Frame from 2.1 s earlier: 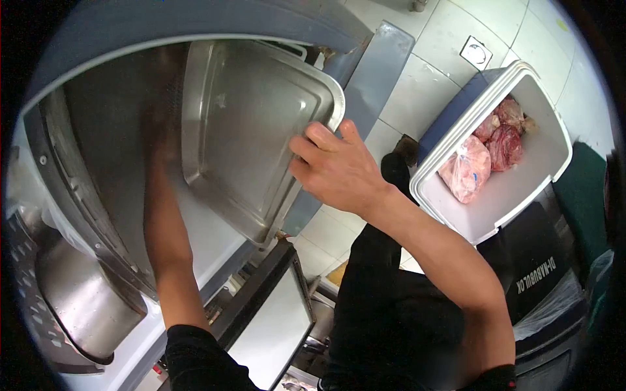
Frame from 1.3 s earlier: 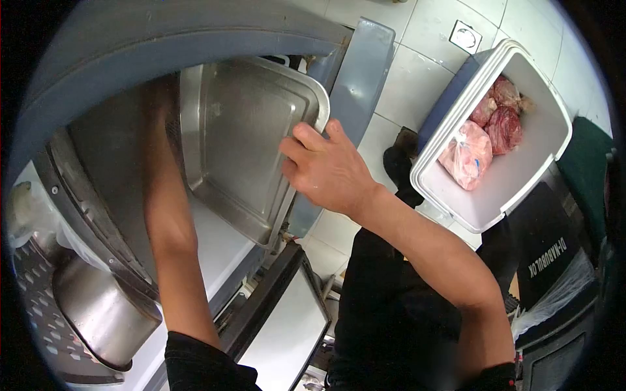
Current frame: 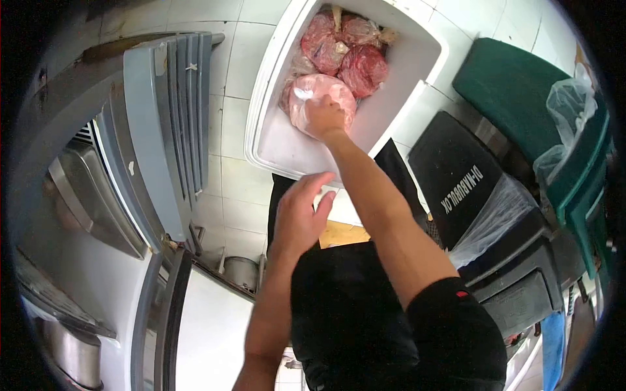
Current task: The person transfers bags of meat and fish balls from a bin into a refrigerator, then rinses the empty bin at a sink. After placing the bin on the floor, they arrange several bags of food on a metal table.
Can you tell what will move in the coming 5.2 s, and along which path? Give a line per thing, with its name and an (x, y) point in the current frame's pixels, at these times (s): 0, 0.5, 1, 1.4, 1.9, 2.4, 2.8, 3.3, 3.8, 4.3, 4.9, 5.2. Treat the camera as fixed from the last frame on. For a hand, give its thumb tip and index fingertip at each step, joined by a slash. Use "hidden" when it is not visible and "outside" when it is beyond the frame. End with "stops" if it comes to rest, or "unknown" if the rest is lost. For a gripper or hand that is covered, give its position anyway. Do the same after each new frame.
rectangular steel tray: (98, 200) (98, 200) (98, 200) (98, 200) (98, 200) (98, 200) (98, 200) (98, 200) (98, 200) (98, 200) (98, 200) (79, 208)
clear bag of pale pink meat: (321, 104) (325, 127) (283, 208) (116, 261) (49, 235) (48, 210) (51, 212) (49, 221) (53, 212) (51, 214) (48, 225) (52, 225)
left hand: (326, 192)/(328, 173) (302, 167)/(297, 140) (281, 242)/(267, 232) (119, 318)/(107, 291) (47, 262)/(42, 245) (48, 202)/(38, 196) (52, 201)/(42, 194) (57, 221)/(46, 223) (59, 207)/(46, 215) (59, 219)/(49, 228) (48, 206)/(37, 207) (85, 142)/(76, 129)
right hand: (311, 116)/(314, 109) (331, 169)/(321, 159) (338, 244)/(331, 220) (356, 209)/(351, 193) (321, 215)/(313, 200) (317, 202)/(310, 186) (315, 200)/(309, 186) (355, 199)/(348, 180) (369, 204)/(364, 187) (343, 203)/(336, 190) (342, 212)/(336, 199) (339, 211)/(333, 198)

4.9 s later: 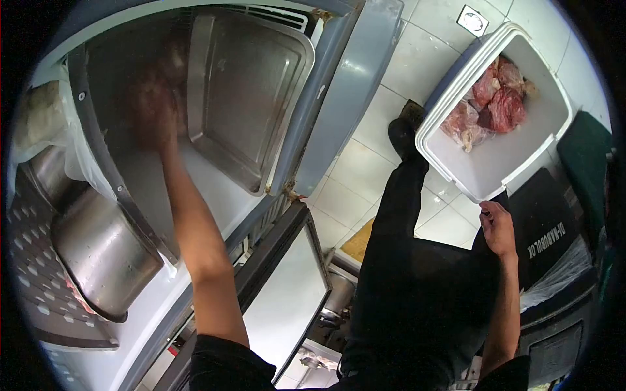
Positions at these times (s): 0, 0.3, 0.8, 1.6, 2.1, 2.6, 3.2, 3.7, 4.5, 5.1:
rectangular steel tray: (246, 100) (226, 100) (219, 99) (244, 99) stops
wrapped red meat on the bone: (504, 110) (504, 110) (504, 110) (504, 110) (502, 115) (502, 183) (221, 143) (216, 145) (221, 145) (214, 143)
left hand: (171, 83)/(150, 79) (308, 30)/(290, 16) (281, 14)/(261, 3) (489, 232)/(492, 219) (496, 218)/(496, 208) (496, 182)/(501, 165) (202, 145)/(205, 143) (225, 130)/(199, 125) (214, 131)/(193, 125) (224, 130)/(192, 121)
right hand: (485, 217)/(484, 204) (483, 216)/(482, 203) (491, 220)/(490, 207) (528, 114)/(525, 103) (504, 121)/(509, 119) (503, 249)/(494, 242) (489, 234)/(485, 211) (502, 242)/(502, 226) stops

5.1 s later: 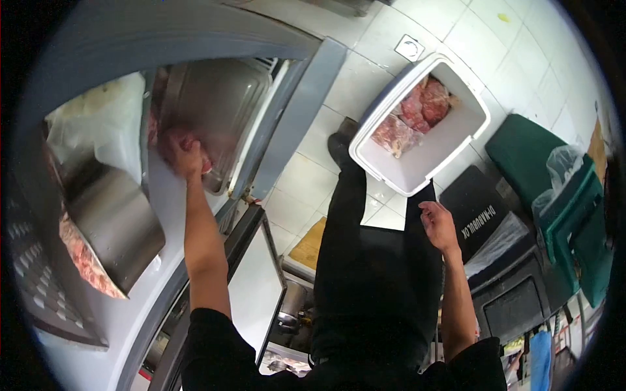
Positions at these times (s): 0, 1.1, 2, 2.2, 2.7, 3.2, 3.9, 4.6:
wrapped red meat on the bone: (419, 121) (429, 134) (196, 131) (194, 134) (182, 146) (191, 138) stops
wrapped red meat on the bone: (413, 104) (413, 104) (413, 104) (413, 104) (413, 99) (416, 150) (199, 113) (172, 117)
left hand: (196, 141)/(168, 132) (427, 175)/(410, 147) (188, 133)/(163, 127) (195, 116)/(174, 110) (180, 112)/(174, 111) (381, 175)/(360, 152) (208, 105)/(193, 93) (183, 88)/(175, 88)
right hand: (426, 217)/(423, 206) (434, 128)/(434, 129) (360, 182)/(355, 163) (422, 192)/(419, 178) (414, 90)/(421, 92) (429, 158)/(419, 136) (282, 176)/(270, 161) (437, 94)/(441, 92)

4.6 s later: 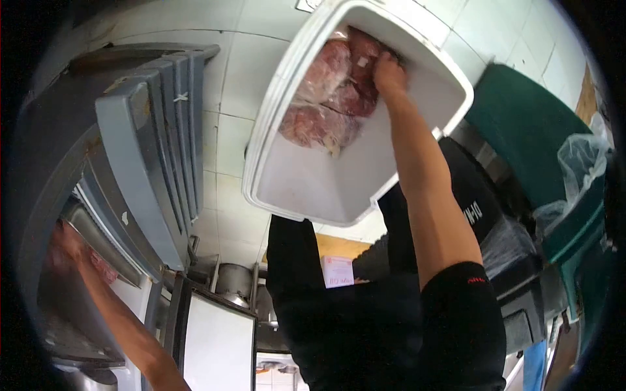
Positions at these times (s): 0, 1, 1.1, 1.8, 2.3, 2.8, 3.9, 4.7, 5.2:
wrapped red meat on the bone: (368, 57) (66, 323) (55, 274) (81, 220) (64, 221) (55, 212) stops
wrapped red meat on the bone: (352, 98) (352, 98) (352, 98) (352, 98) (349, 102) (160, 353) (94, 265) (98, 263) (100, 264)
meat in a loose clear bag: (325, 70) (325, 70) (325, 70) (325, 70) (325, 70) (325, 70) (325, 70) (361, 104) (235, 328)
left hand: (57, 212)/(55, 208) (89, 311)/(82, 261) (67, 278)/(68, 239) (59, 193)/(54, 189) (52, 205)/(48, 200) (32, 280)/(27, 255) (106, 265)/(88, 262) (101, 261)/(87, 257) (107, 259)/(84, 258)
right hand: (376, 55)/(383, 50) (75, 341)/(72, 331) (71, 329)/(64, 315) (382, 215)/(378, 206) (346, 114)/(345, 110) (192, 377)/(184, 385) (349, 130)/(352, 116) (367, 113)/(362, 104) (278, 285)/(268, 292)

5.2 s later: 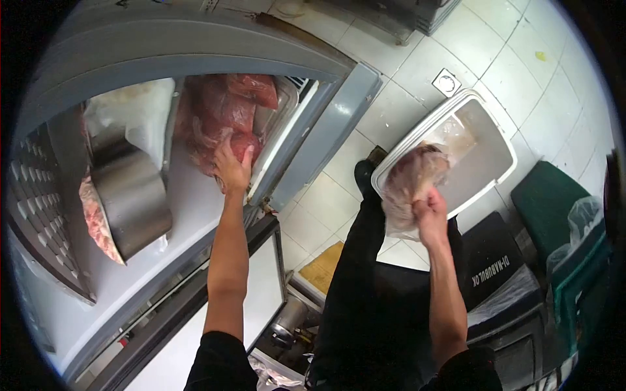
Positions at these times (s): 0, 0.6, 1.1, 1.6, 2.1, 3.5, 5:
wrapped red meat on the bone: (241, 148) (243, 150) (249, 117) (265, 107) stops
meat in a loose clear bag: (413, 186) (359, 183) (439, 222) (371, 221) (233, 163) (238, 171) (238, 171)
meat in a loose clear bag: (422, 166) (422, 166) (422, 166) (422, 166) (422, 166) (419, 169) (218, 147)
left hand: (252, 149)/(230, 134) (237, 162)/(221, 143) (242, 126)/(241, 110) (265, 115)/(254, 86) (207, 186)/(204, 169) (402, 238)/(405, 231) (188, 155)/(178, 148)
right hand: (417, 198)/(413, 197) (363, 201)/(356, 184) (438, 237)/(441, 219) (361, 240)/(356, 233) (216, 185)/(219, 179) (423, 183)/(429, 178) (202, 175)/(207, 133)

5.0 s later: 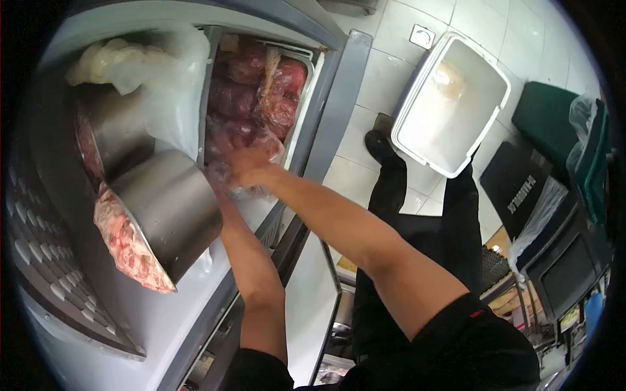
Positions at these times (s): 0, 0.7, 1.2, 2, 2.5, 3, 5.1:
refrigerator door with white lining: (308, 303) (308, 303) (308, 303) (308, 303) (233, 381) (232, 386) (45, 299)
left hand: (206, 162)/(192, 162) (235, 142)/(206, 136) (233, 158)/(213, 152) (394, 310)/(392, 298) outside outside unknown
right hand: (229, 177)/(224, 131) (235, 149)/(239, 147) (440, 167)/(435, 166) (589, 105)/(581, 97) (562, 147)/(556, 144) (559, 137)/(551, 131) (587, 108)/(578, 103)

